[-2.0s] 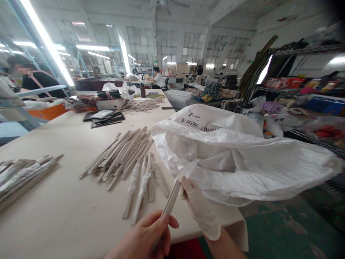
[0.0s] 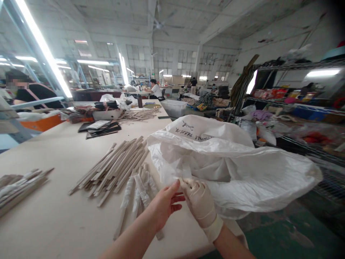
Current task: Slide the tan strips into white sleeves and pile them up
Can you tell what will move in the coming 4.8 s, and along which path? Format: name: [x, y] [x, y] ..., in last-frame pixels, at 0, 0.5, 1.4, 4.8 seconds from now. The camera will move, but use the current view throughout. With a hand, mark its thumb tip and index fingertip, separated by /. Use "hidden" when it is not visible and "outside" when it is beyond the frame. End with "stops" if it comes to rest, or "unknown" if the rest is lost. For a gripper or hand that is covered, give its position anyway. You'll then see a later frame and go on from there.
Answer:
bunch of white sleeves: [181, 183] [184, 202] [184, 226] [170, 226]
left hand: [179, 180]/[183, 187] [186, 196]/[184, 200] [165, 199]/[168, 202] unknown
right hand: [186, 188]/[180, 180] [190, 189]/[179, 195] [180, 203]/[182, 208] [170, 188]/[176, 204]

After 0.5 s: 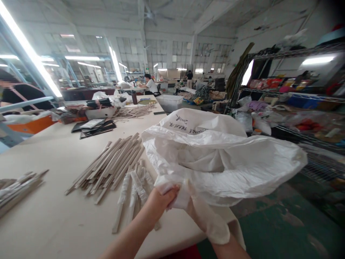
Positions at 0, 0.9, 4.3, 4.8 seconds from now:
bunch of white sleeves: [178, 194] [178, 217] [165, 218] [164, 210]
left hand: [179, 189]/[178, 193] [159, 193]/[163, 196] unknown
right hand: [184, 182]/[173, 188] [174, 196]/[176, 201] [164, 182]/[170, 197] [161, 183]/[164, 196]

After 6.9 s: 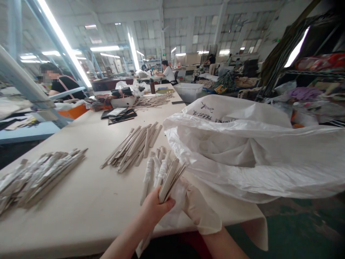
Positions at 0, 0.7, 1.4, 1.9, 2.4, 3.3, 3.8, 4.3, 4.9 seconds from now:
bunch of tan strips: [163, 193] [142, 197] [151, 212] [148, 208] [145, 201] [141, 176] [143, 174] [157, 187] [150, 203]
bunch of white sleeves: [175, 205] [174, 202] [183, 184] [175, 199] [163, 206] [179, 186] [175, 191] [179, 187] [184, 182]
tan strip: hidden hidden [165, 210] [165, 199] [160, 195] [159, 174] hidden hidden hidden
left hand: [171, 200]/[166, 199] [154, 191]/[152, 198] [153, 228]/[152, 233] [157, 215]/[153, 217] [157, 209]/[150, 219] [150, 176]/[148, 180] [149, 178]/[146, 182] [168, 194]/[164, 192] [155, 214]/[152, 216]
right hand: [178, 176]/[172, 179] [176, 185]/[176, 194] [179, 174]/[179, 183] [164, 193]/[165, 198] [165, 187]/[164, 192] [174, 173]/[177, 182] [173, 178]/[167, 182] unknown

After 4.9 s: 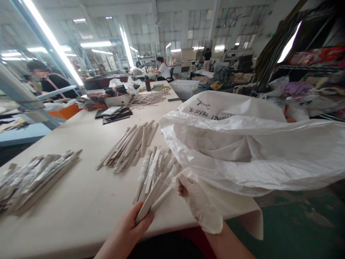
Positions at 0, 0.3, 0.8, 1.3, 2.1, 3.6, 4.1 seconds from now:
bunch of tan strips: [148, 203] [150, 202] [144, 199] [137, 181] [163, 191] hidden [143, 210]
bunch of white sleeves: [182, 180] [169, 199] [161, 201] hidden hidden hidden hidden
tan strip: [162, 198] [165, 193] [165, 185] [152, 171] hidden hidden hidden
white sleeve: hidden hidden hidden hidden [184, 188] [185, 179] [180, 176]
left hand: [154, 214]/[152, 216] [156, 208]/[154, 209] [154, 206]/[148, 216] [148, 182]/[146, 195] [170, 201]/[168, 206] unknown
right hand: [180, 175]/[178, 182] [162, 191]/[162, 197] [169, 184]/[155, 186] [188, 162]/[182, 160] [184, 195]/[181, 199] [190, 179]/[187, 184] [180, 181]/[179, 191]

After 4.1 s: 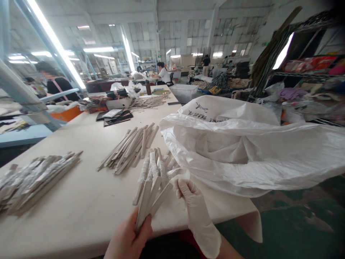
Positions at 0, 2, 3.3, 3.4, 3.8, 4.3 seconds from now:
bunch of tan strips: [144, 209] [140, 195] [162, 191] [163, 182] [160, 194] [159, 196]
tan strip: [161, 199] [161, 188] hidden hidden hidden hidden
white sleeve: [180, 176] [156, 194] hidden hidden hidden hidden
left hand: [151, 217]/[148, 227] [150, 202]/[146, 210] [174, 180]/[172, 185] [174, 184]/[170, 186] [173, 185]/[169, 188] [164, 201]/[163, 207]
right hand: [180, 180]/[178, 190] [172, 181]/[169, 176] [180, 178]/[178, 185] unknown

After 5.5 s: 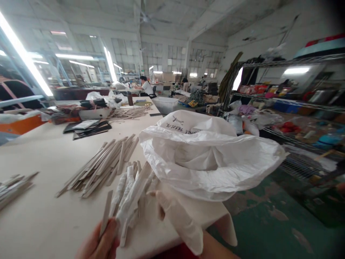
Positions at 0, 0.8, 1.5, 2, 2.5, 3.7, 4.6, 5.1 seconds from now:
tan strip: [106, 216] [120, 199] [153, 206] [139, 214] hidden [157, 215] [150, 207] [146, 217]
white sleeve: hidden [184, 149] [174, 181] [181, 188] [171, 186] [166, 188] [151, 207] [146, 217]
left hand: [124, 218]/[122, 229] [132, 202]/[136, 200] [169, 183]/[164, 186] [159, 190]/[154, 196] unknown
right hand: [157, 192]/[147, 200] [191, 142]/[186, 144] [178, 186]/[167, 195] [177, 188]/[175, 186] [165, 204]/[167, 208] [166, 182]/[166, 191] [147, 214]/[154, 222] [154, 201]/[154, 216]

